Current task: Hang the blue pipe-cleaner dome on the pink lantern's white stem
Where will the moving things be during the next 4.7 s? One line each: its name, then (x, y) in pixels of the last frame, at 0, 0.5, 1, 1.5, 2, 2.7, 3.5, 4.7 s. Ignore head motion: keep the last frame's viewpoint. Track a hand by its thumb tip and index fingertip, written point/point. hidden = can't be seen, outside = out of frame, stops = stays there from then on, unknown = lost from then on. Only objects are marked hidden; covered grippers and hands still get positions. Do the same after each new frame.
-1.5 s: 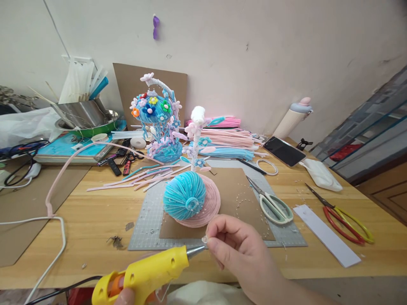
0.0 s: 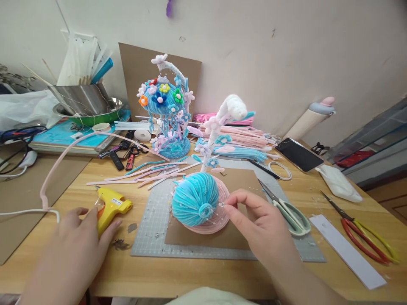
short pearl bead strand: (221, 206) (216, 208) (217, 209) (217, 210) (217, 211) (214, 210) (214, 211) hidden
left hand: (117, 216)/(99, 208) (189, 207)/(179, 184) (193, 211)/(185, 187) (193, 211)/(185, 187) (193, 211)/(185, 188) (193, 212)/(185, 189) (194, 213)/(188, 191) (186, 208)/(178, 189)
right hand: (226, 205)/(226, 211) (225, 209)/(221, 214) (228, 213)/(222, 219) (228, 212)/(221, 217) (229, 213)/(221, 219) (225, 209)/(219, 217) (224, 210)/(220, 219) (228, 238)/(229, 241)

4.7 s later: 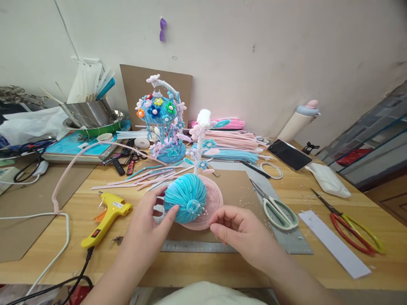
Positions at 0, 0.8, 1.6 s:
right hand: (210, 227)/(212, 230) (202, 218)/(201, 218) (197, 214)/(196, 218)

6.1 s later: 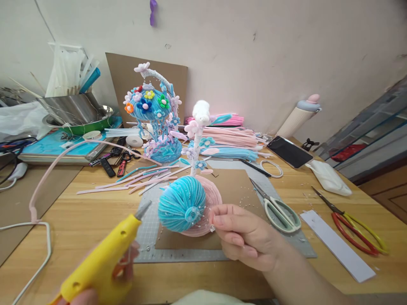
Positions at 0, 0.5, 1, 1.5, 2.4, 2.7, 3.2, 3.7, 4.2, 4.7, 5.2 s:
yellow hot glue gun: hidden (91, 218) (89, 222) (86, 226) stops
short pearl bead strand: (212, 225) (212, 234) (207, 240) (203, 239) (196, 219) (194, 216) (191, 217) stops
right hand: (212, 221)/(215, 224) (211, 231)/(213, 231) (206, 237)/(210, 237) (201, 236)/(206, 239) (195, 227)/(194, 228) (195, 223)/(195, 222) (193, 221)/(192, 225) (193, 221)/(193, 225) (192, 220)/(191, 224) stops

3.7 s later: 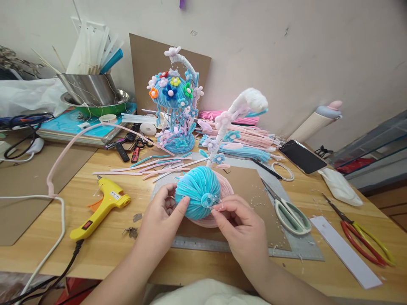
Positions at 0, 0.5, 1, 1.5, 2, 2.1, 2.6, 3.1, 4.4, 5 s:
blue pipe-cleaner dome: (198, 193) (198, 193) (198, 193) (197, 193) (197, 193) (197, 193) (197, 193) (198, 192) (237, 218) (248, 244)
left hand: (190, 195)/(185, 185) (190, 195)/(184, 186) (190, 195)/(185, 187) (189, 196)/(186, 191) (189, 196)/(185, 192) (188, 196)/(185, 193) (188, 196)/(185, 193) (185, 193)/(182, 185) (207, 202)/(199, 182) (221, 226)/(211, 217)
right hand: (215, 210)/(215, 213) (214, 209)/(213, 212) (214, 209)/(213, 212) (214, 208)/(212, 210) (213, 211)/(210, 211) (213, 212)/(210, 211) (213, 211)/(210, 210) (234, 194)/(228, 184) (288, 207)/(253, 182) (342, 223)/(363, 224)

